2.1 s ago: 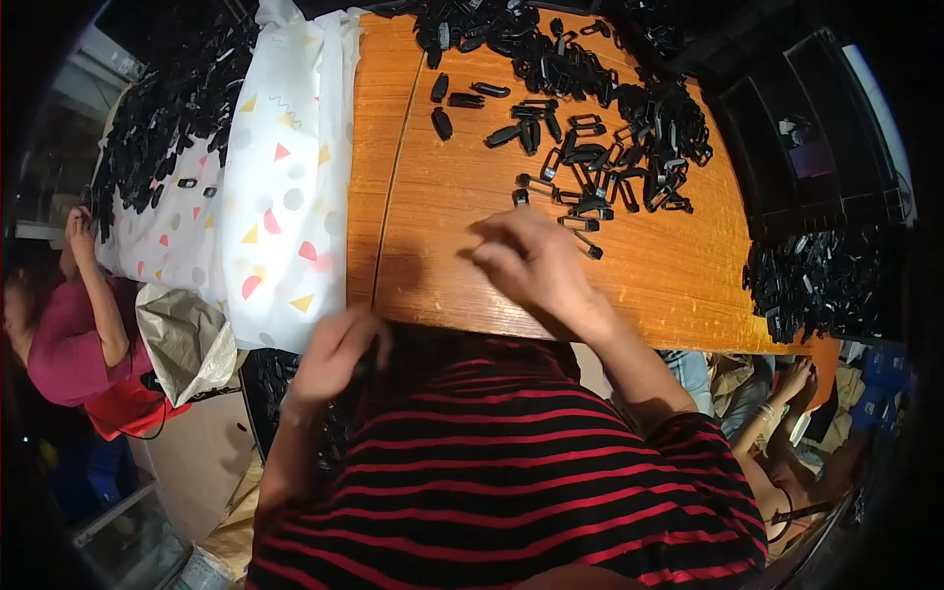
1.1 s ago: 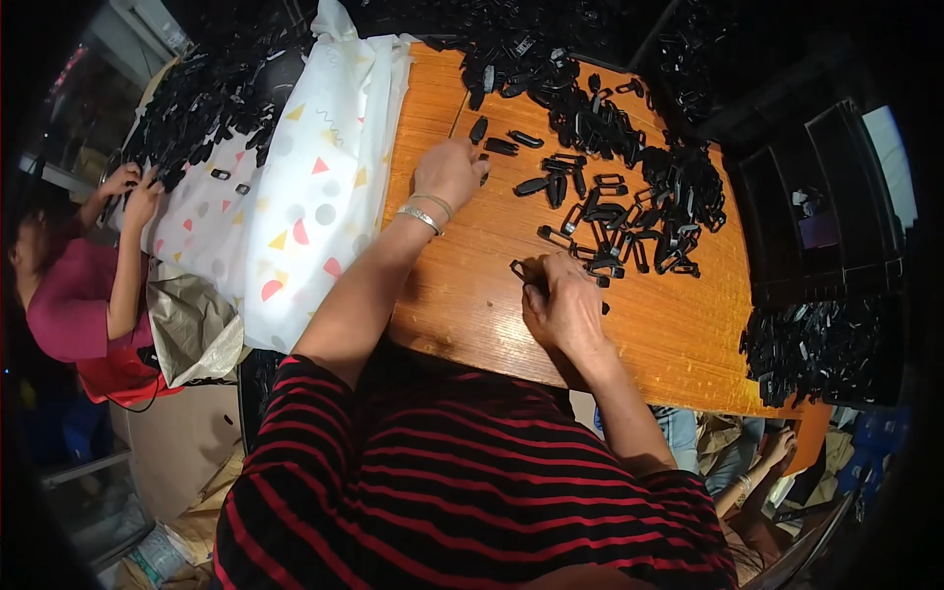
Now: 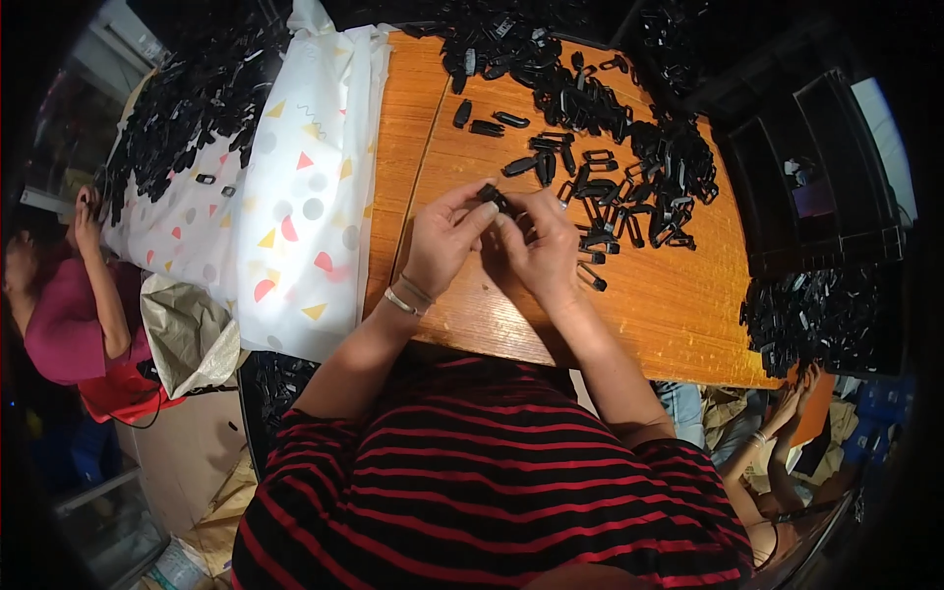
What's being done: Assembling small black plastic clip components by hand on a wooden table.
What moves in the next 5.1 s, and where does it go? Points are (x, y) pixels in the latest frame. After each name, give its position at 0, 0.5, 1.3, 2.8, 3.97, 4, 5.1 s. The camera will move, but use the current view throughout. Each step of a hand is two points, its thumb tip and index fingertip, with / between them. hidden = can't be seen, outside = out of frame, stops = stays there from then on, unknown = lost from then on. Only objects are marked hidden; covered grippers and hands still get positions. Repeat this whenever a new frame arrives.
black plastic clip insert: (490, 195) (492, 234) hidden hidden hidden hidden hidden
black plastic clip frame: (506, 206) (496, 237) hidden hidden hidden hidden hidden
black plastic clip insert: (518, 167) (518, 167) (520, 178) (497, 185) hidden hidden hidden
black plastic clip frame: (553, 209) (553, 209) (578, 167) (515, 195) hidden hidden hidden
black plastic clip insert: (487, 128) (487, 128) (487, 128) (487, 128) (491, 135) (490, 136) (499, 173)
black plastic clip frame: (546, 168) (546, 168) (546, 168) (546, 168) (548, 181) (550, 182) (515, 175)
left hand: (492, 207)/(497, 189) (487, 209)/(500, 223) (512, 188)/(505, 168) (496, 198)/(504, 179) (481, 140)/(483, 125) (482, 141)/(483, 126) (498, 178)/(501, 159)
right hand: (502, 214)/(512, 198) (467, 247)/(491, 223) (563, 177)/(567, 166) (508, 207)/(519, 190) (562, 176)/(545, 162) (563, 179)/(548, 164) (512, 189)/(517, 171)

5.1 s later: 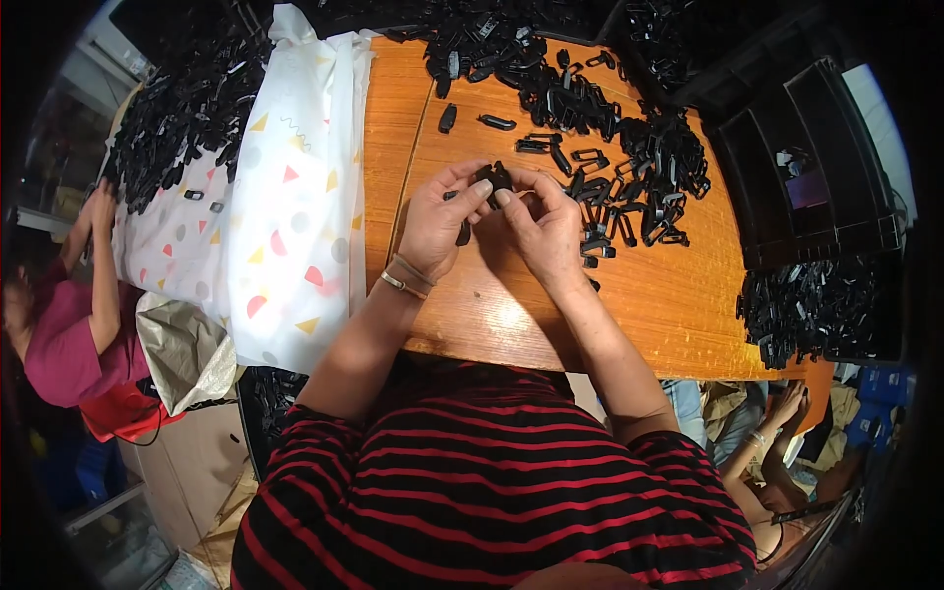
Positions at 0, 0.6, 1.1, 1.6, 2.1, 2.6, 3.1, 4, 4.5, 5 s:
black plastic clip insert: (485, 178) (482, 180) (477, 210) (463, 217) hidden hidden hidden hidden hidden hidden
black plastic clip frame: (501, 178) (494, 186) (482, 216) (468, 220) hidden hidden hidden hidden hidden hidden
black plastic clip insert: (447, 118) (447, 118) (447, 118) (447, 118) (453, 118) (469, 163) (463, 174) (456, 227) hidden hidden
black plastic clip frame: (550, 206) (550, 206) (550, 206) (550, 206) (532, 208) (489, 164) (488, 172) (466, 232) hidden hidden
left hand: (484, 183)/(487, 163) (481, 191)/(484, 174) (467, 198)/(482, 194) (459, 176)/(475, 205) (455, 125)/(443, 114) (467, 170)/(470, 169) (460, 181)/(464, 168) (441, 201)/(469, 207) (346, 316)/(353, 334) (353, 277)/(361, 270)
right hand: (500, 194)/(504, 175) (500, 198)/(503, 179) (481, 219)/(500, 188) (482, 240)/(493, 219) (535, 220)/(544, 202) (484, 174)/(491, 155) (489, 185)/(498, 167) (455, 241)/(469, 198) (430, 298)/(420, 268) (551, 188)/(560, 180)

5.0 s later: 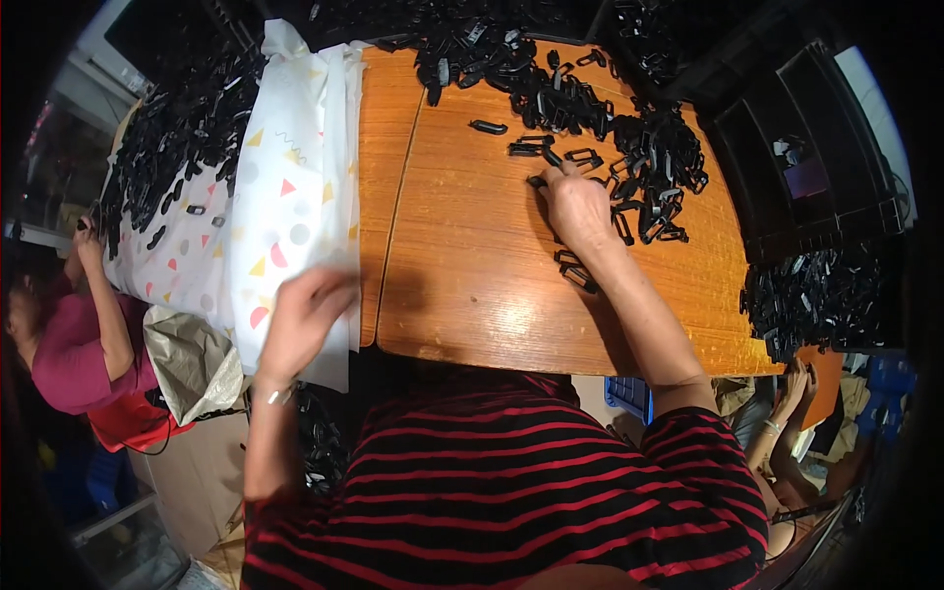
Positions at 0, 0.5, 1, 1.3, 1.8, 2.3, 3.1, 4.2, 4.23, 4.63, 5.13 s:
black plastic clip insert: (524, 149) (528, 140) (503, 193) (483, 201) (481, 204) (476, 222) hidden hidden hidden hidden hidden
black plastic clip frame: (541, 183) (509, 238) (530, 196) (501, 209) (496, 213) (482, 230) hidden hidden hidden hidden hidden
black plastic clip insert: (488, 127) (488, 127) (488, 127) (488, 127) (488, 127) (488, 127) (488, 127) (464, 155) (465, 155) (448, 181) (457, 182)
black plastic clip frame: (537, 140) (537, 140) (537, 140) (537, 140) (537, 140) (537, 140) (516, 151) (494, 239) (492, 239) (494, 173) (487, 185)
left hand: (348, 289)/(357, 282) (525, 151)/(508, 149) (496, 193)/(495, 175) (479, 206)/(486, 187) (481, 218)/(484, 193) (464, 201)/(487, 214) (441, 65)/(425, 48) (459, 158)/(460, 143) (459, 159)/(461, 144) (479, 180)/(480, 171) (456, 189)/(457, 173)
right hand: (544, 189)/(553, 180) (511, 245)/(510, 229) (526, 207)/(537, 197) (500, 218)/(508, 201) (496, 223)/(501, 202) (461, 242)/(479, 207) (526, 161)/(520, 143) (502, 239)/(503, 227) (501, 238)/(502, 227) (495, 182)/(506, 165) (487, 195)/(495, 179)

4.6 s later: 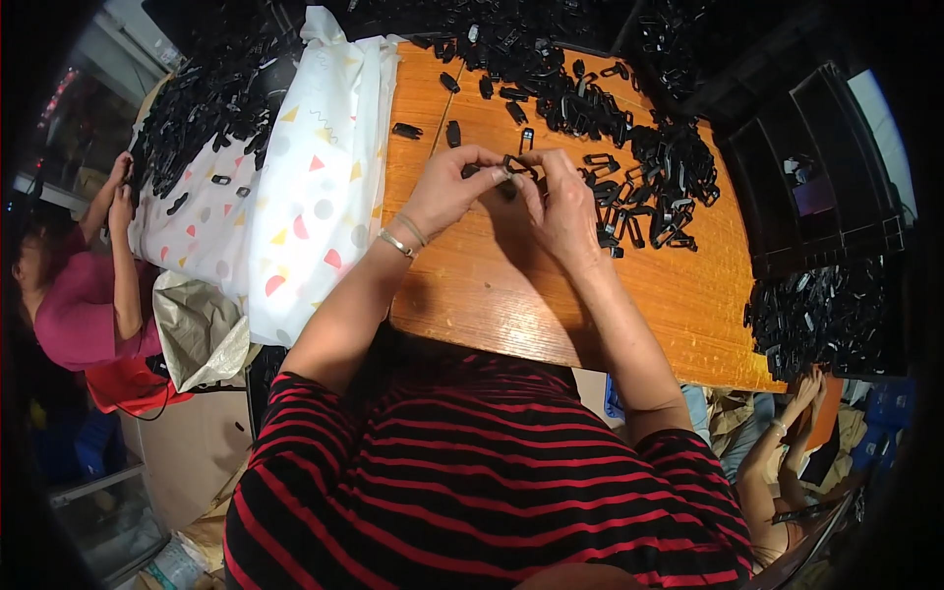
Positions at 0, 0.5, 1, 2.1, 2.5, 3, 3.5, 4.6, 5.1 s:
black plastic clip insert: (476, 170) (486, 170) (492, 180) hidden hidden hidden hidden hidden hidden
black plastic clip frame: (521, 165) (512, 174) (503, 186) hidden hidden hidden hidden hidden hidden
black plastic clip insert: (506, 189) hidden hidden (505, 184) (511, 190) (493, 180) (491, 183) (427, 302) hidden
black plastic clip frame: (527, 142) (527, 142) (527, 142) (527, 142) (529, 155) (508, 177) (507, 184) (431, 304) hidden
left hand: (504, 173)/(506, 166) (483, 178)/(485, 164) (486, 194)/(490, 172) (508, 189)/(497, 182) (497, 189)/(497, 183) (489, 187)/(495, 172) (485, 188)/(489, 172) (422, 271)/(432, 294) (299, 372)/(289, 366)
right hand: (519, 176)/(531, 161) (511, 186)/(520, 172) (504, 197)/(512, 183) (533, 164)/(531, 149) (538, 160)/(530, 142) (514, 186)/(512, 164) (508, 196)/(516, 173) (474, 292)/(482, 254) (588, 220)/(586, 207)

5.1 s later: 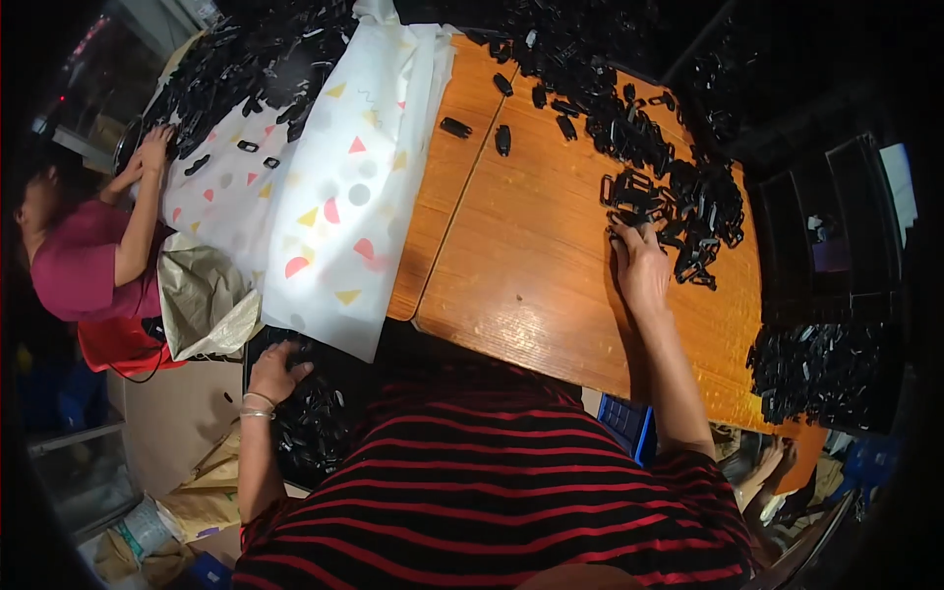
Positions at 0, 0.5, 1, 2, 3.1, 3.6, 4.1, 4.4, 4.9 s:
black plastic clip insert: (456, 127) (459, 126) (475, 138) (520, 209) hidden hidden hidden hidden hidden
black plastic clip insert: (503, 140) (503, 140) (503, 140) (503, 140) (510, 141) (516, 160) (547, 181) stops
black plastic clip frame: (615, 230) (566, 259) (567, 260) (528, 224) hidden hidden hidden hidden hidden
black plastic clip frame: (606, 189) (606, 189) (606, 189) (606, 189) (586, 185) (573, 193) (571, 189) (566, 193) (559, 197)
left hand: (305, 356)/(294, 349) (453, 127)/(450, 118) (475, 145)/(470, 131) (519, 209)/(529, 196) (508, 142)/(495, 138) (516, 166)/(509, 156) (543, 184)/(546, 172) (545, 188)/(549, 174) (539, 196)/(543, 180)
right hand: (619, 243)/(618, 230) (569, 260)/(567, 252) (570, 268)/(574, 254) (520, 231)/(538, 208) (589, 194)/(593, 186) (579, 199)/(584, 193) (567, 198)/(576, 185) (558, 196)/(568, 182) (550, 205)/(561, 191)

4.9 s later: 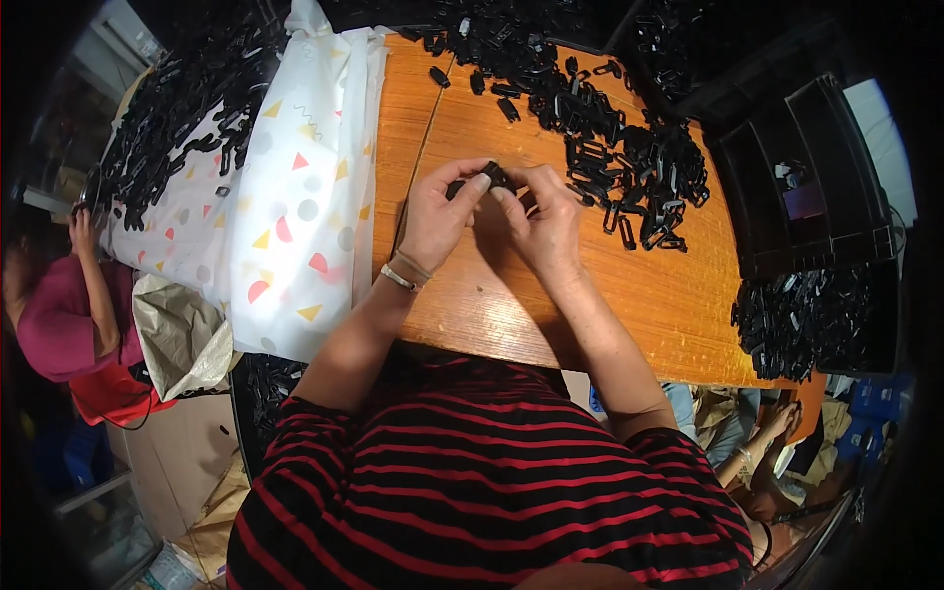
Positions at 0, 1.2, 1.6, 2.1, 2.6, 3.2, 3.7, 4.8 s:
black plastic clip insert: (507, 109) (503, 113) (489, 184) (488, 190) (484, 195) (486, 188) (478, 211) hidden
black plastic clip frame: hidden (563, 195) (546, 200) (516, 201) (525, 197) (504, 193) (491, 218) hidden
left hand: (486, 184)/(489, 167) (501, 119)/(503, 106) (479, 188)/(485, 175) (485, 199)/(487, 182) (483, 202)/(482, 182) (481, 200)/(484, 180) (476, 209)/(487, 196) (263, 319)/(262, 309)
right hand: (499, 190)/(508, 175) (573, 205)/(578, 189) (555, 207)/(558, 193) (532, 198)/(534, 194) (529, 208)/(535, 194) (502, 205)/(509, 188) (479, 228)/(498, 187) (568, 214)/(574, 199)

